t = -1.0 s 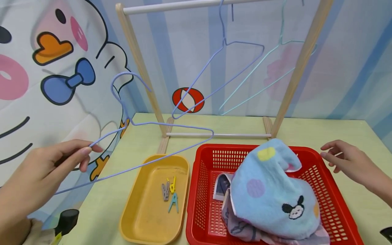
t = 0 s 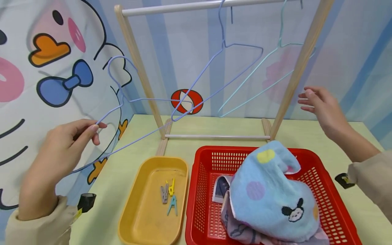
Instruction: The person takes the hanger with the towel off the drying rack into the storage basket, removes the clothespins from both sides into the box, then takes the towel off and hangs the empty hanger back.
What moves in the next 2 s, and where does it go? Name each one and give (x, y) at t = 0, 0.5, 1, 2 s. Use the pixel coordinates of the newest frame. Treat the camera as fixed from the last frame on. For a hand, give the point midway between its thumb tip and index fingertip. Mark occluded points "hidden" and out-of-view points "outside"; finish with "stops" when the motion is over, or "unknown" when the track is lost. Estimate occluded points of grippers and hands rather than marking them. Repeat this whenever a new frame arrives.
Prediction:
blue wire hanger: (129, 118) (144, 100) (153, 79) (166, 71)
left hand: (107, 132) (123, 110) (132, 90) (148, 77)
right hand: (295, 94) (288, 77) stops

